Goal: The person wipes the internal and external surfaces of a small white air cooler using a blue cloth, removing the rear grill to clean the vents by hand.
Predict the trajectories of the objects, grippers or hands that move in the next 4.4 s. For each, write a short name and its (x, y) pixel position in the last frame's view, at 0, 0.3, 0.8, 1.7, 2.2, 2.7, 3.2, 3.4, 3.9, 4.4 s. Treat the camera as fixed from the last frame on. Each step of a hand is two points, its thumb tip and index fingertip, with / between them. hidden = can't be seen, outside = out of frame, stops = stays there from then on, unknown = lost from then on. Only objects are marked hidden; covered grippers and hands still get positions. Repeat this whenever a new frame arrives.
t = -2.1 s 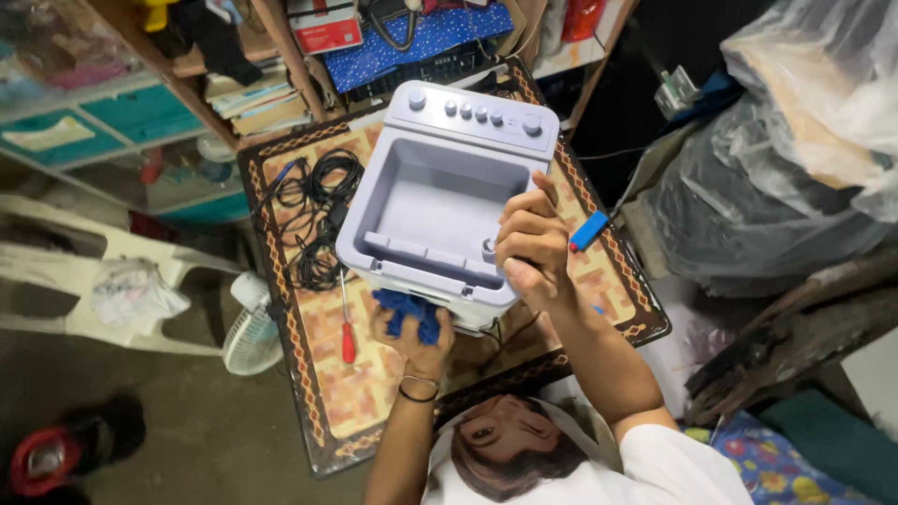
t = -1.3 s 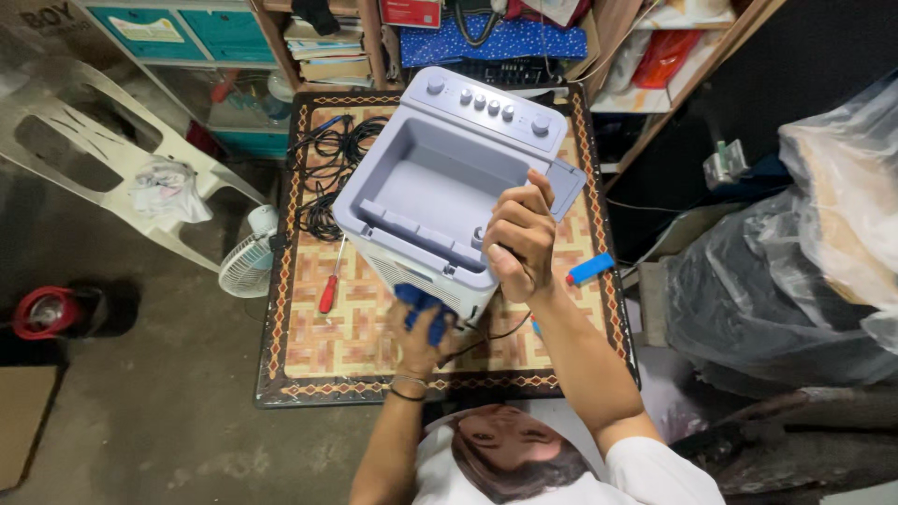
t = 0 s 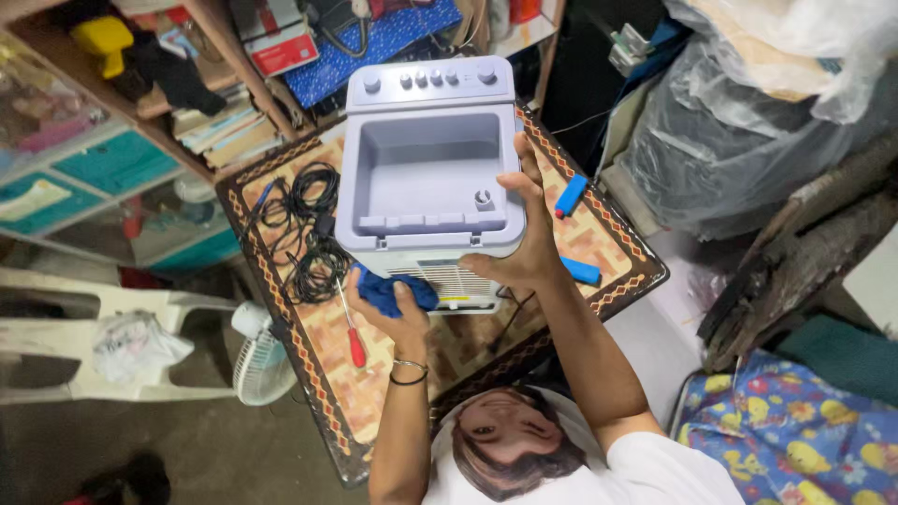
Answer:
small white air cooler: (431, 180) (430, 180) (424, 179) (428, 172) (425, 176) (420, 170) (407, 179) stops
blue cloth: (394, 292) (400, 302) (449, 306) (390, 292) (419, 304) (450, 290) (398, 294) (366, 294) (447, 301) (365, 281)
left hand: (400, 282)/(354, 268) (406, 291)/(361, 287) (475, 311)/(464, 291) (413, 283)/(371, 295) (435, 298)/(407, 289) (468, 296)/(458, 296) (418, 284)/(380, 278) (376, 289)/(335, 287) (476, 301)/(449, 281) (370, 274)/(336, 269)
right hand: (460, 261)/(498, 179) (468, 263)/(498, 189) (474, 262)/(496, 189) (471, 254)/(497, 183) (470, 254)/(494, 185) (455, 253)/(485, 189) (428, 253)/(460, 207) stops

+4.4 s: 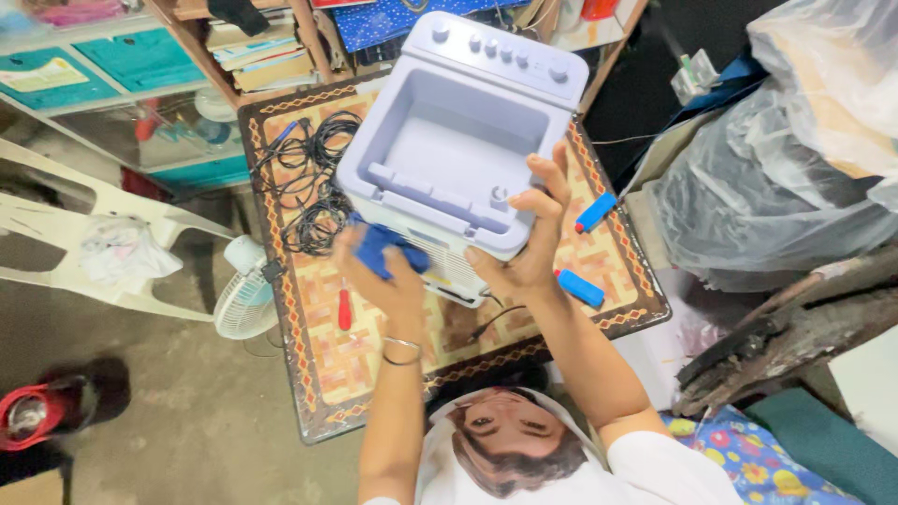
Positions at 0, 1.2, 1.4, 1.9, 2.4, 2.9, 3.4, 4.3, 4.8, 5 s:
small white air cooler: (460, 157) (481, 162) (479, 159) (477, 165) (469, 156) (471, 153) (469, 149) (466, 143) (476, 139) (479, 144)
blue cloth: (386, 251) (387, 266) (429, 277) (441, 288) (473, 296) (467, 293) (427, 272) (432, 281) (464, 295) (432, 268)
left hand: (392, 245)/(358, 231) (398, 265)/(373, 261) (457, 275)/(433, 273) (451, 291)/(437, 282) (486, 298)/(473, 285) (480, 294)/(463, 282) (425, 266)/(405, 257) (426, 275)/(409, 266) (466, 290)/(450, 274) (429, 260)/(416, 247)
right hand: (465, 241)/(512, 202) (507, 254)/(545, 210) (502, 254)/(542, 208) (502, 255)/(540, 211) (490, 254)/(530, 208) (473, 247)/(519, 203) (466, 239)/(514, 200) (460, 237)/(512, 199) (462, 231)/(518, 191) (467, 224)/(524, 185)

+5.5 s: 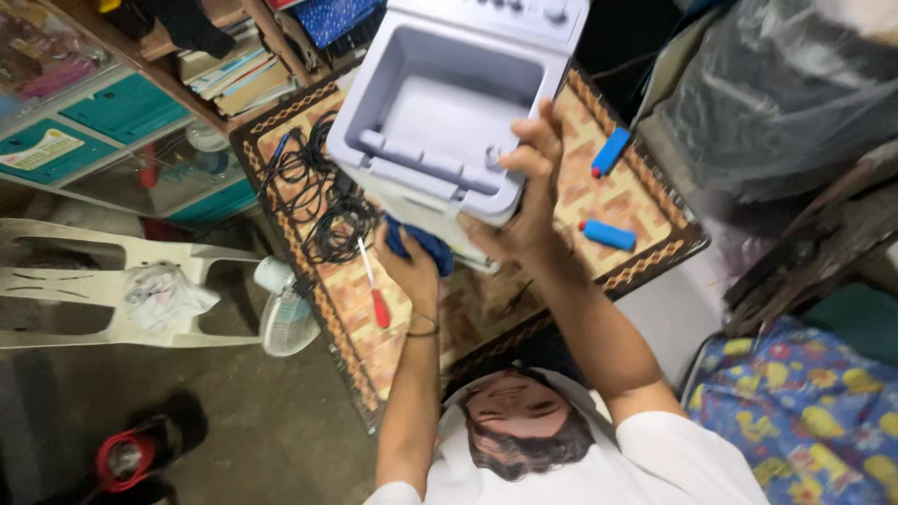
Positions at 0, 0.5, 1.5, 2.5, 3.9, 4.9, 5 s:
small white air cooler: (449, 123) (445, 129) (455, 129) (439, 151) (429, 195) stops
blue cloth: (418, 244) (478, 284) (418, 259) (351, 260) (446, 319) (451, 315) (441, 314)
left hand: (405, 229)/(387, 223) (471, 275)/(445, 270) (425, 257)/(405, 251) (365, 263)/(323, 256) (477, 315)/(467, 296) (478, 308)/(442, 300) (461, 295)/(419, 283)
right hand: (459, 206)/(503, 159) (454, 246)/(486, 189) (436, 242)/(471, 198) (557, 150)/(551, 113) (557, 283)/(536, 243) (546, 112)/(512, 90) (567, 132)/(532, 107)

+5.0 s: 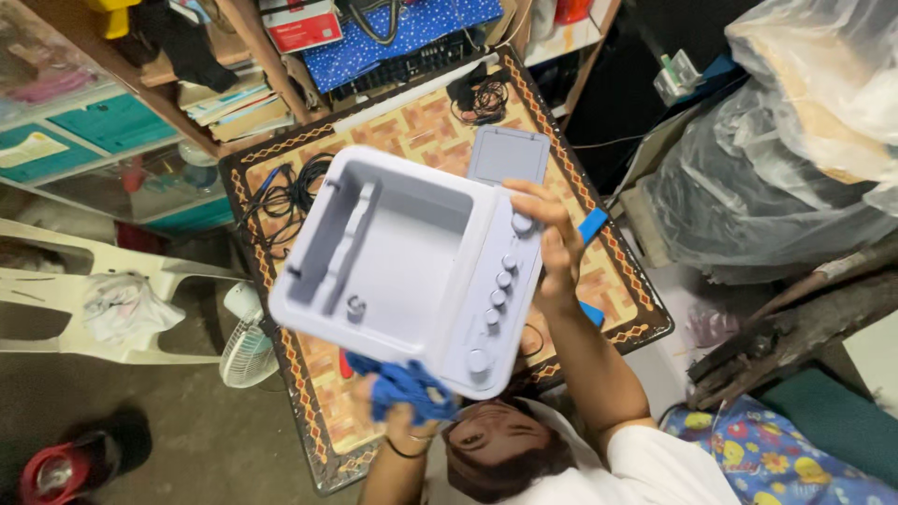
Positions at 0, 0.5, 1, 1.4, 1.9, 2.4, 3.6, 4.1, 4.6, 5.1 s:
small white air cooler: (407, 269) (426, 239) (419, 235) (406, 241) (399, 240) (392, 230) (403, 229) (396, 226) (401, 227) (404, 229)
blue cloth: (406, 389) (387, 381) (306, 334) (407, 376) (302, 348) (292, 334) (352, 340) (364, 340) (408, 357) (387, 337)
left hand: (429, 368)/(388, 357) (411, 389)/(362, 381) (318, 347)/(286, 330) (433, 361)/(406, 353) (326, 358)/(304, 349) (314, 346)/(282, 347) (374, 350)/(357, 336) (383, 353)/(367, 334) (440, 380)/(432, 353) (419, 360)/(410, 329)
right hand: (547, 237)/(517, 206) (544, 288)/(541, 246) (501, 328)/(504, 288) (489, 338)/(491, 296) (476, 348)/(479, 303) (488, 333)/(462, 306) (433, 301)/(419, 263) (436, 297)/(421, 269) (449, 294)/(433, 267) (451, 294)/(436, 265)

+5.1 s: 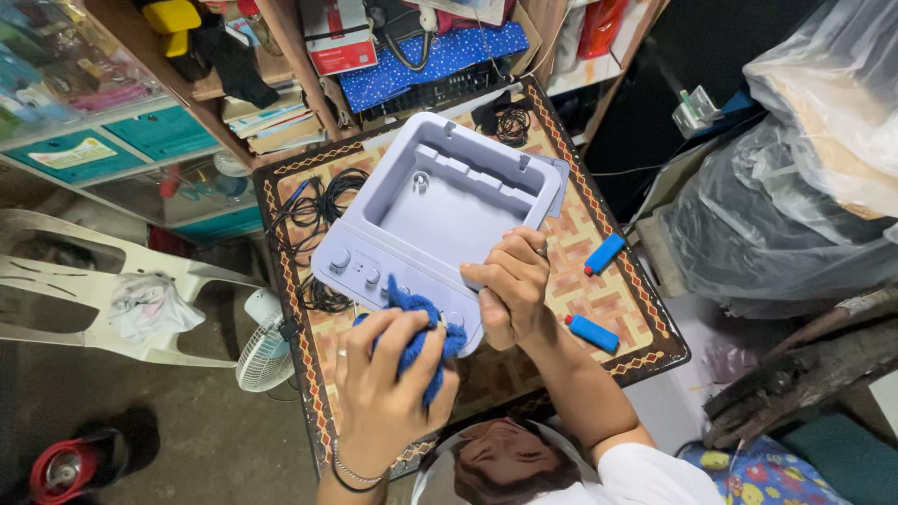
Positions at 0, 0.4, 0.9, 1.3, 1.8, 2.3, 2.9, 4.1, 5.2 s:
blue cloth: (418, 334) (421, 312) (341, 320) (413, 285) (436, 299) (396, 292) (398, 355) (377, 335) (393, 322)
left hand: (447, 358)/(441, 327) (446, 332)/(439, 300) (375, 338)/(363, 300) (426, 284)/(415, 278) (466, 310)/(461, 285) (464, 291)/(452, 272) (420, 353)/(387, 348) (398, 331)/(363, 329) (409, 321)/(386, 312)
right hand: (480, 298)/(466, 269) (480, 297)/(466, 268) (481, 300)/(470, 272) (479, 297)/(463, 270) (479, 301)/(465, 271) (490, 299)/(475, 275) (487, 307)/(472, 276) (473, 294)/(463, 275) (518, 270)/(509, 251)

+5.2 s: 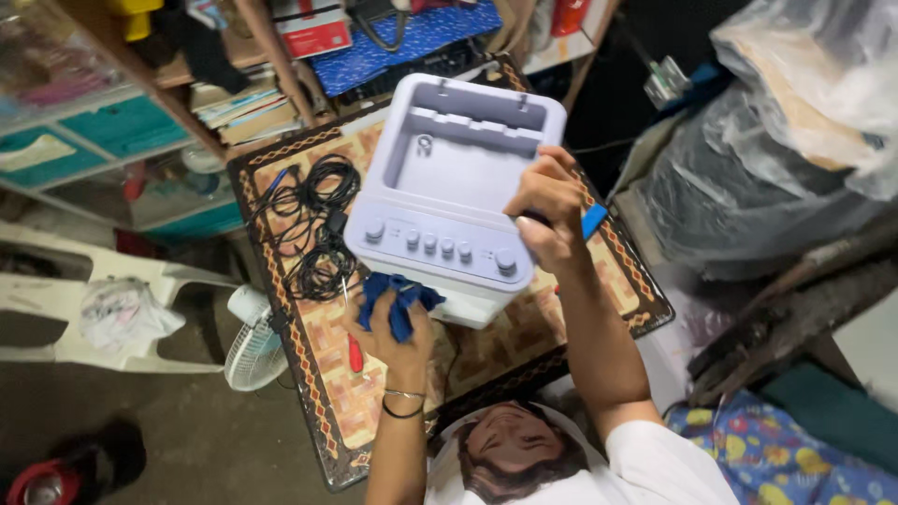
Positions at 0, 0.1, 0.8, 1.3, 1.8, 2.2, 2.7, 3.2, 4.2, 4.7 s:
small white air cooler: (455, 199) (458, 199) (458, 201) (452, 199) (450, 219) (460, 190) (491, 188) (521, 208) (476, 288) (471, 287)
blue cloth: (396, 300) (449, 317) (459, 318) (457, 311) (440, 316) (437, 323) (446, 328) (398, 332) (361, 353) (365, 348)
left hand: (412, 299)/(389, 291) (468, 323)/(453, 311) (471, 345)/(466, 322) (471, 331)/(466, 307) (446, 325)/(421, 305) (431, 313)/(418, 306) (426, 313)/(436, 314) (389, 319)/(396, 317) (365, 337)/(343, 342) (368, 337)/(341, 343)
right hand: (526, 232)/(514, 216) (522, 238)/(507, 213) (468, 292)/(486, 237) (462, 286)/(479, 236) (464, 296)/(464, 223) (451, 283)/(462, 218) (503, 218)/(519, 153) (644, 189)/(653, 137) (601, 255)/(595, 244) (590, 253)/(589, 240)

